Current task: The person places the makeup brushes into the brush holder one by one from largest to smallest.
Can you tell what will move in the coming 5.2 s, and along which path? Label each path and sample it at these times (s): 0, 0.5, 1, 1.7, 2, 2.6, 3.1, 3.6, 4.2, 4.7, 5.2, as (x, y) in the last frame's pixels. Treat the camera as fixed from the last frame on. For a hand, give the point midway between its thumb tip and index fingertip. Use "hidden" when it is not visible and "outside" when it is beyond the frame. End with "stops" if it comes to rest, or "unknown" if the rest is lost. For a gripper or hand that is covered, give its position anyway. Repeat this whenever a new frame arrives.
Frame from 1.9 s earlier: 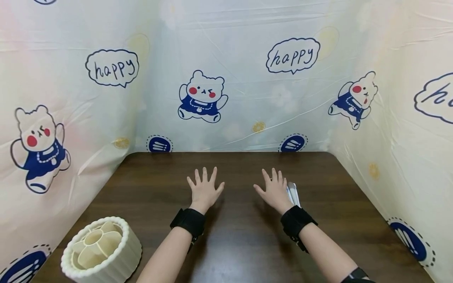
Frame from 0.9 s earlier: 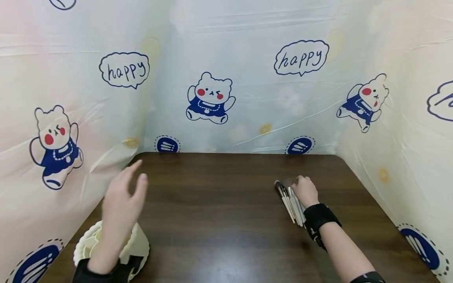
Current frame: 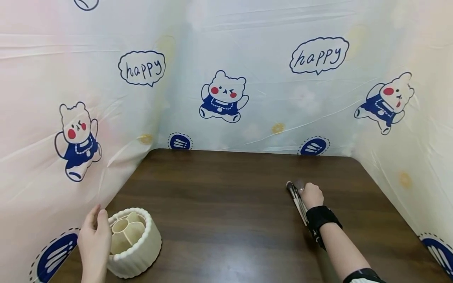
cream ribbed brush holder: (133, 243) (133, 243) (130, 241) (132, 244) (138, 243) (166, 231) (192, 218) (212, 212) (233, 206) (246, 207) (250, 208)
large white-handled powder brush: (301, 193) (301, 193) (299, 193) (309, 200) (312, 200) (317, 194) (312, 183) (306, 172) (292, 162) (271, 158) (256, 174)
left hand: (89, 208) (88, 226) (93, 230) (96, 231) (103, 227) (132, 212) (159, 201) (179, 193) (204, 188) (219, 187) (223, 188)
right hand: (297, 194) (294, 195) (296, 196) (301, 193) (307, 191) (311, 183) (305, 169) (298, 159) (283, 151) (261, 148) (245, 168)

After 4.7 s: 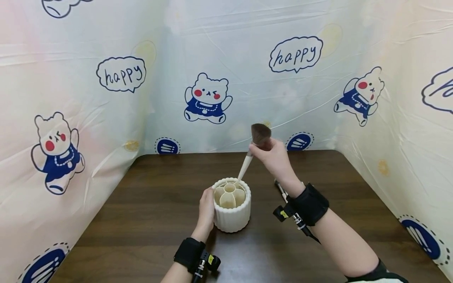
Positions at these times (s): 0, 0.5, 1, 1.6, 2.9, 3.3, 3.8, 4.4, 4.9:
large white-handled powder brush: (250, 155) (239, 172) (234, 183) (235, 187) (235, 187) (231, 184) stops
right hand: (244, 147) (230, 167) (226, 183) (228, 190) (231, 189) (251, 168) (273, 171) (276, 187) (272, 189)

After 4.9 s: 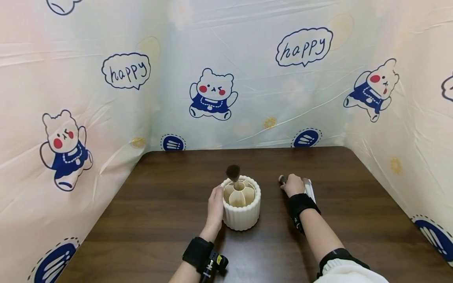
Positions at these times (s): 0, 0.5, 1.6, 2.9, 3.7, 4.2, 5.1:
tan-tipped brush with black ferrule: (287, 189) (288, 184) (253, 151) (242, 176) stops
right hand: (278, 187) (279, 180) (246, 138) (235, 173) (237, 174) (242, 174) (299, 180)

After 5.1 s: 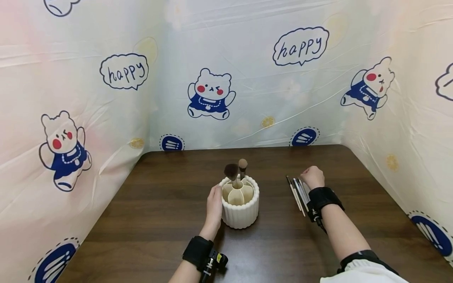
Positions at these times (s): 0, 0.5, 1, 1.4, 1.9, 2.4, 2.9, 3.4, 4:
gray-bristled brush with pale handle: (306, 194) (306, 194) (306, 194) (306, 194) (306, 194) (301, 188) (301, 188) (302, 187) (302, 178)
right hand: (297, 178) (299, 183) (297, 183) (296, 182) (297, 184) (297, 184) (297, 185) (297, 183) (295, 168)

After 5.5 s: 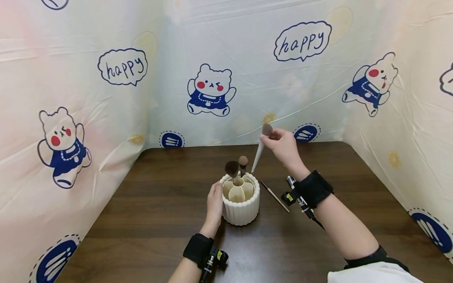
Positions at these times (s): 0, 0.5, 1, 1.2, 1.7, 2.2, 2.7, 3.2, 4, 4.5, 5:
gray-bristled brush with pale handle: (260, 149) (252, 163) (250, 175) (250, 176) (250, 177) (249, 178) (248, 176) (250, 177) (241, 174) stops
right hand: (256, 137) (246, 154) (245, 168) (245, 171) (245, 173) (243, 176) (241, 176) (245, 177) (248, 177) (250, 182) (249, 186)

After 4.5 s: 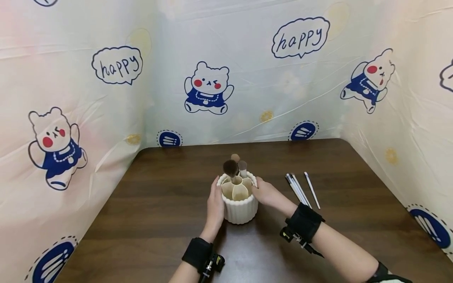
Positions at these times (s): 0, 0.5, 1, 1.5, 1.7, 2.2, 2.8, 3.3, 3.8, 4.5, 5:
right hand: (248, 182) (248, 185) (247, 185) (248, 188) (248, 186) (249, 187) (264, 167) (290, 173) (293, 182) stops

